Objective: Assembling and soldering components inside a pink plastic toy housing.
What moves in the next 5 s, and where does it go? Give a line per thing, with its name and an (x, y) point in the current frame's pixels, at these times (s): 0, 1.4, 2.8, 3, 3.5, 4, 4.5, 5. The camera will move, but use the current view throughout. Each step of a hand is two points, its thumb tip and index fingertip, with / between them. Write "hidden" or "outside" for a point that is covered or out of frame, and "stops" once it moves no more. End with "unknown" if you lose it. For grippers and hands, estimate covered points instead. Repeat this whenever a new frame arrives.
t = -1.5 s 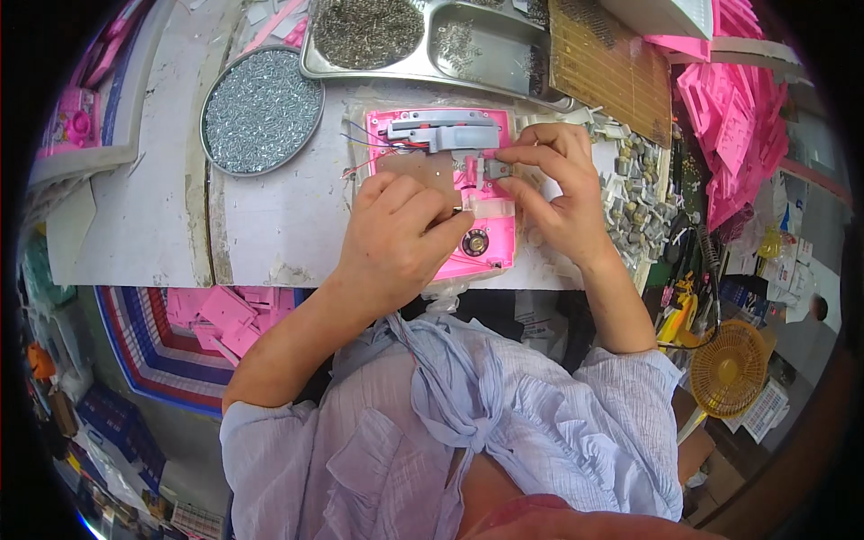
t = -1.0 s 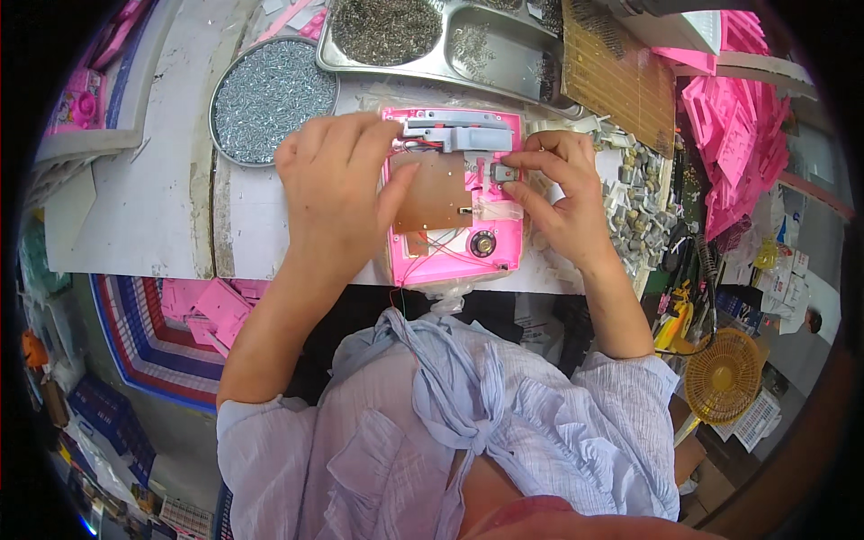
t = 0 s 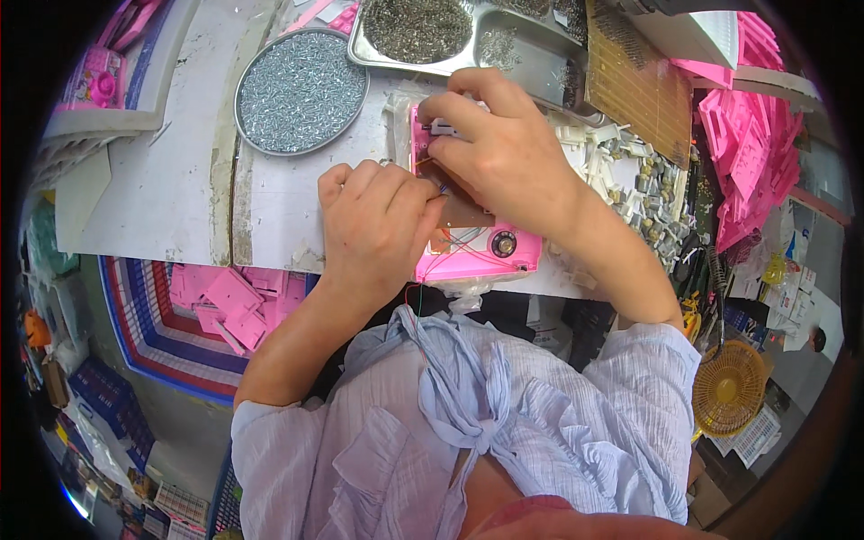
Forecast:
black soldering iron: (718, 300) (718, 300) (713, 345) (688, 322) (609, 272) (605, 267) (606, 273) (608, 274)
pair of purple wires: (443, 189) (485, 166) hidden hidden hidden hidden hidden hidden
left hand: (434, 205)/(429, 195) (471, 179)/(485, 151) (504, 185)/(510, 178) (500, 187)/(507, 177) stops
right hand: (453, 166)/(440, 148) (503, 176)/(515, 164) (715, 341)/(719, 336) (699, 341)/(701, 317) (573, 269)/(592, 248) (568, 264)/(584, 242) (568, 269)/(589, 248) (568, 268)/(592, 247)

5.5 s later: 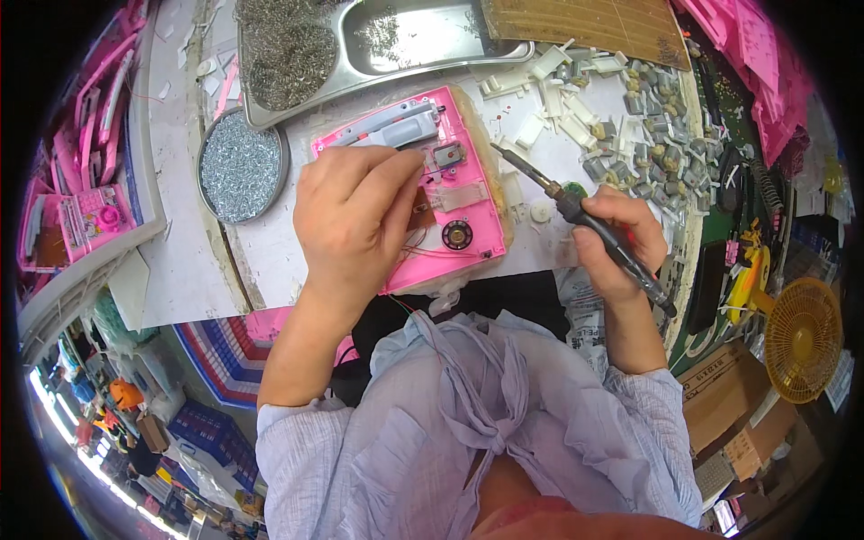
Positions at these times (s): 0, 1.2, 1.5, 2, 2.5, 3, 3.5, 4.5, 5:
black soldering iron: (599, 232) (573, 220) (570, 220) (572, 221) (568, 225) (570, 232) (561, 238) (571, 233) (562, 232)
left hand: (416, 178)/(422, 161) (443, 159)/(446, 149) stops
right hand: (568, 230)/(587, 200) (533, 221)/(549, 189) (529, 219)/(546, 189) (534, 219)/(550, 189) (532, 223)/(548, 193) (533, 223)/(552, 197) (525, 222)/(537, 204) (536, 219)/(545, 199) (528, 218)/(532, 203)

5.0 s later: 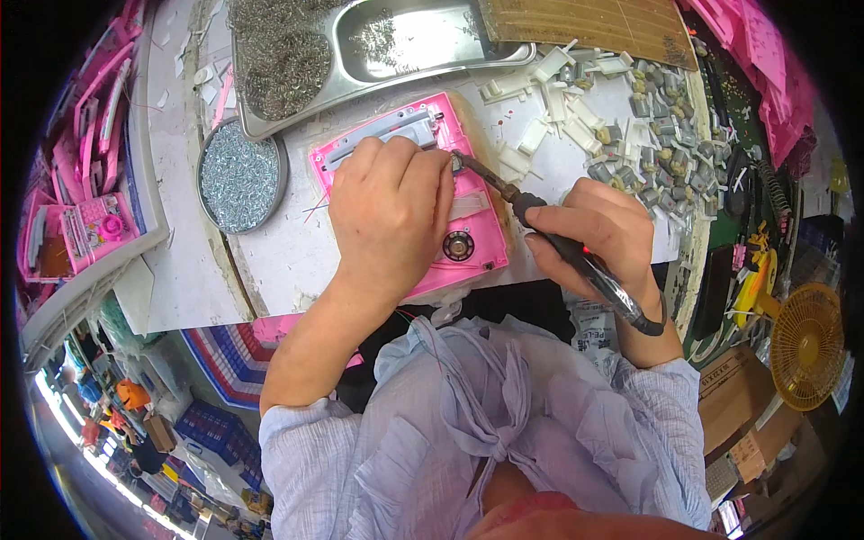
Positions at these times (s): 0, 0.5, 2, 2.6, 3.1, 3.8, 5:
black soldering iron: (566, 244) (559, 253) (599, 245) (600, 247) (597, 245) (588, 225) (559, 187)
thin red wire: (312, 213) (312, 213) (312, 213) (312, 213) (312, 213) (335, 169) (375, 186)
left hand: (441, 167)/(441, 159) (439, 167)/(443, 158) (439, 169)/(441, 159) (438, 170)/(440, 160) (439, 175)/(443, 154) (359, 181)/(351, 175) (402, 176)/(386, 179)
right hand: (531, 228)/(535, 215) (534, 237)/(526, 226) (563, 233)/(587, 220) (561, 231)/(586, 220) (560, 230)/(585, 220) (546, 232)/(577, 196) (504, 186)/(535, 147)

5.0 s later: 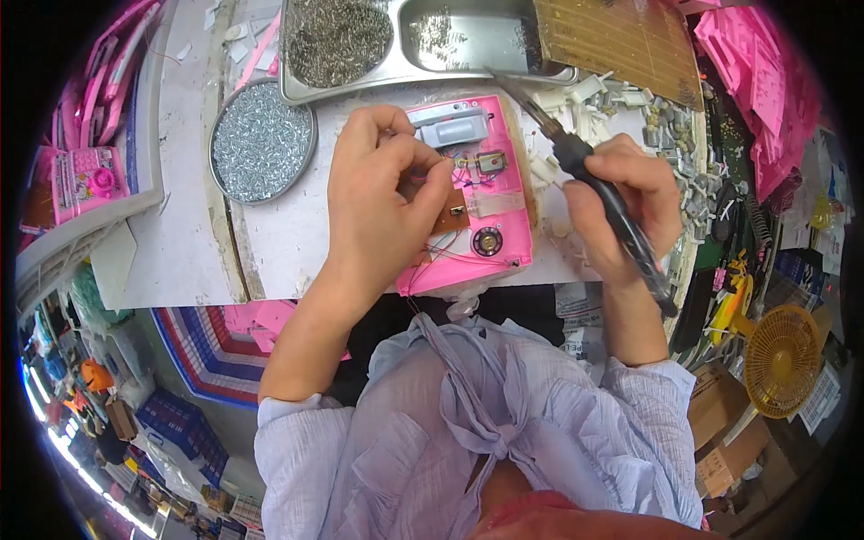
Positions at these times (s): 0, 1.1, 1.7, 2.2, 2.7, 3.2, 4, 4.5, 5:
black soldering iron: (602, 196) (561, 234) (557, 238) (575, 230) (564, 218) (562, 214) (588, 229) (631, 227) (546, 181)
left hand: (443, 167)/(429, 167) (437, 163)/(423, 163) (436, 156)/(423, 161) (433, 156)/(420, 161) (431, 162)/(419, 160) (427, 158)/(416, 161) (433, 161)/(419, 164) (461, 214)/(462, 192) (475, 198)/(480, 184)
right hand: (551, 188)/(587, 159) (525, 225)/(547, 205) (520, 224)/(537, 209) (537, 224)/(559, 199) (529, 218)/(547, 190) (529, 209)/(540, 187) (549, 224)/(579, 198) (599, 223)/(644, 198) (514, 201)/(534, 151)

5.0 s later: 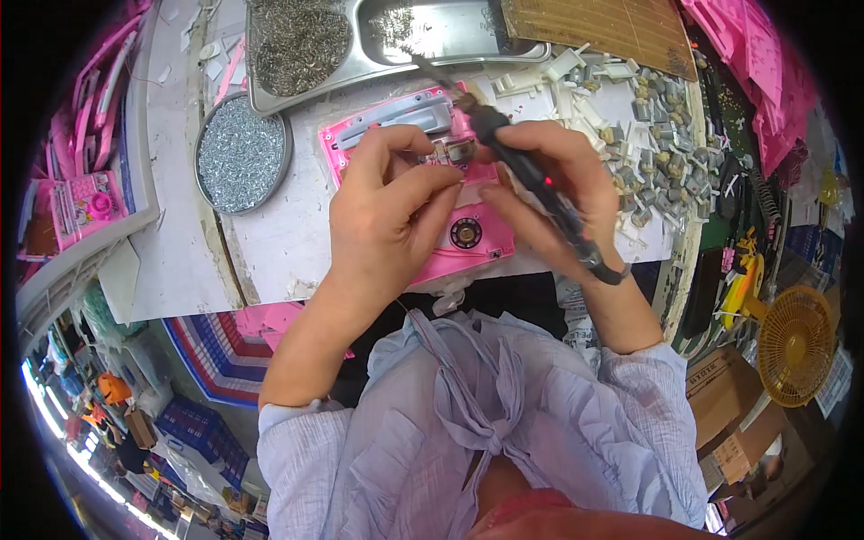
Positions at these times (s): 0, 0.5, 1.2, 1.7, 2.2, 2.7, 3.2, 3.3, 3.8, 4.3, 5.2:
black soldering iron: (520, 165) (482, 179) (541, 192) (590, 255) (572, 251) (599, 255) (588, 253) (584, 253) (580, 254) (615, 263) (769, 298)
left hand: (450, 189)/(452, 174) (450, 191)/(448, 179) (457, 191)/(452, 179) (447, 219)/(452, 206) (445, 219)/(450, 208) (443, 221)/(450, 207) (444, 226)/(455, 213) (444, 226)/(455, 213) (444, 227)/(455, 211) (446, 226)/(449, 215) (402, 228)/(418, 207)
right hand: (489, 189)/(501, 134) (468, 187)/(465, 143) (495, 192)/(512, 149) (567, 261)/(576, 237) (557, 258)/(566, 233) (583, 261)/(598, 235) (563, 257)/(574, 237) (565, 263)/(574, 236) (556, 259)/(571, 238) (591, 253)/(606, 235) (735, 252)/(739, 251)

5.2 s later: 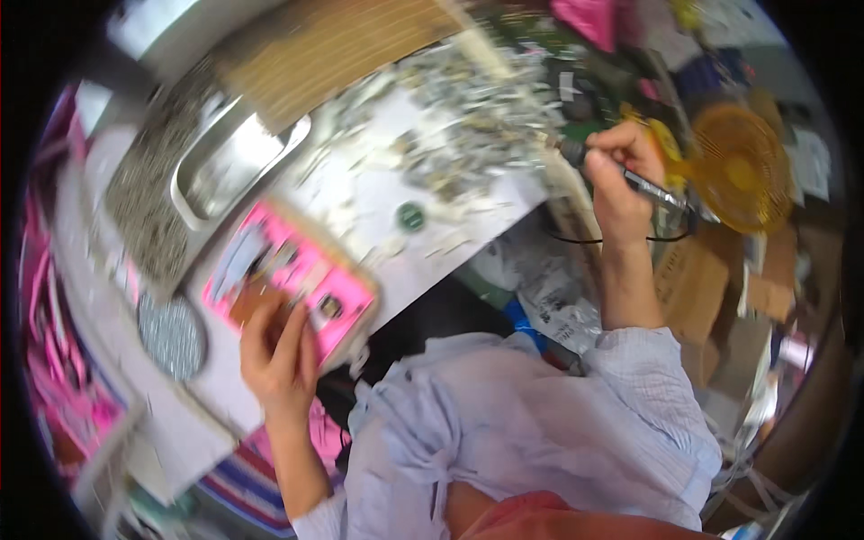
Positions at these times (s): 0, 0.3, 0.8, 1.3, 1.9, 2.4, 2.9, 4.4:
black soldering iron: (621, 174) (704, 149) (630, 121) (630, 121) hidden hidden hidden hidden
pink plastic back cover: hidden hidden hidden hidden hidden hidden outside (285, 289)
left hand: (301, 324)/(299, 304) (303, 320)/(303, 302) (309, 328)/(301, 313) (296, 283)/(290, 251) (289, 249)/(272, 241) (284, 250)/(266, 235) (286, 235)/(279, 216) (283, 328)/(230, 307)
right hand: (588, 153)/(594, 148) (688, 123)/(688, 128) (443, 200)/(437, 184) (307, 235)/(326, 217) (342, 264)/(335, 252) outside outside (345, 272)/(302, 248)

